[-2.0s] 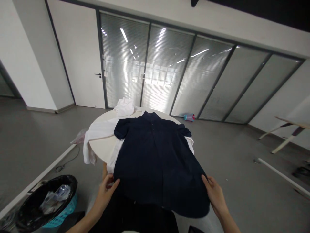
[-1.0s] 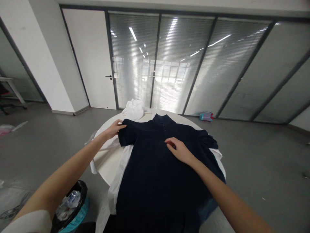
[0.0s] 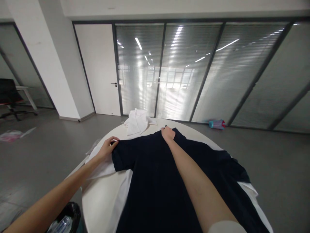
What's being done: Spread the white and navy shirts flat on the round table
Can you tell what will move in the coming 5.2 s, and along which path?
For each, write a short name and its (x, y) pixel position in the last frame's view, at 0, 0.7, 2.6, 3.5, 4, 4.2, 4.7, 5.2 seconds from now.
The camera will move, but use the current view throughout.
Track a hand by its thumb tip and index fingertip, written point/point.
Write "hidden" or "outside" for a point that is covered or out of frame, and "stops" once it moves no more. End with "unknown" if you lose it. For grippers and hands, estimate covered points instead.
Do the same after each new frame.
navy short-sleeved shirt: (165, 178) outside stops
white long-sleeved shirt: (137, 122) (138, 122) (159, 195) (157, 227) (159, 213) (161, 204) (160, 205) (168, 199)
left hand: (121, 141)/(119, 142) (138, 129)/(138, 126) outside (99, 208)/(101, 187) (37, 161)/(26, 159) (52, 153)/(46, 155) (128, 180)/(130, 175) (136, 203)/(141, 176)
right hand: (163, 128)/(164, 131) (164, 137)/(163, 137) unknown

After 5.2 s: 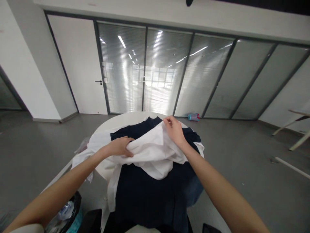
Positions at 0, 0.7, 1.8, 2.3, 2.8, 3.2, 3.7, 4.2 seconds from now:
white long-sleeved shirt: (151, 150) (147, 148) (152, 146) (152, 143) (151, 143) (152, 143) (152, 141) (161, 167)
left hand: (132, 154)/(134, 143) (132, 134)/(138, 127) (150, 116)/(147, 116) (145, 116)/(145, 116) (131, 146)/(126, 153) (133, 152)/(135, 139) (132, 156)/(138, 155) (123, 202)/(124, 213)
right hand: (163, 119)/(164, 123) (170, 134)/(164, 132) (163, 118)/(164, 121) (164, 120)/(166, 121) (173, 152)/(170, 148) (166, 159)/(165, 153) (179, 146)/(181, 149) (244, 184)/(244, 189)

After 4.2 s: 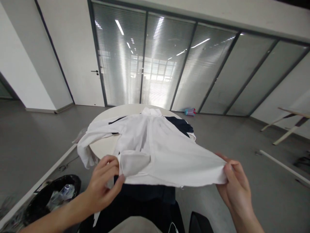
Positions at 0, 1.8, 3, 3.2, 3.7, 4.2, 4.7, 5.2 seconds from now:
white long-sleeved shirt: (155, 149) (149, 157) (153, 147) (153, 146) (151, 147) (148, 143) (148, 139) (148, 139)
left hand: (122, 174)/(122, 182) (156, 120)/(157, 121) (150, 112)/(148, 112) (151, 109)/(150, 109) (145, 117)/(140, 110) (138, 115)/(136, 112) (114, 115)/(113, 115) (108, 122)/(108, 123)
right hand: (224, 162)/(224, 167) (194, 151)/(193, 152) (189, 122)/(188, 121) (172, 126)/(172, 122) (169, 128)/(171, 123) unknown

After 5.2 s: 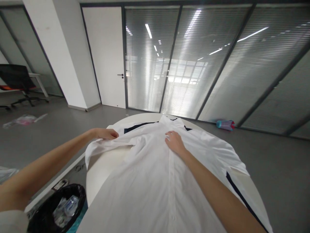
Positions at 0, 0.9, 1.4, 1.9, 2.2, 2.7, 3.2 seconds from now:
white long-sleeved shirt: (167, 175) (166, 176) (166, 175) (166, 175) (162, 172) (160, 167) (166, 172)
left hand: (117, 141)/(117, 142) (75, 164)/(69, 167) (93, 161)/(96, 159) (87, 152)/(84, 157) (81, 137)/(77, 140) (79, 136)/(82, 136) (144, 129)/(143, 126)
right hand: (167, 138)/(165, 134) (138, 140)/(137, 136) (138, 140)/(137, 136) (139, 137)/(138, 133) (142, 126)/(140, 125) (138, 121)/(137, 120) (164, 130)/(166, 126)

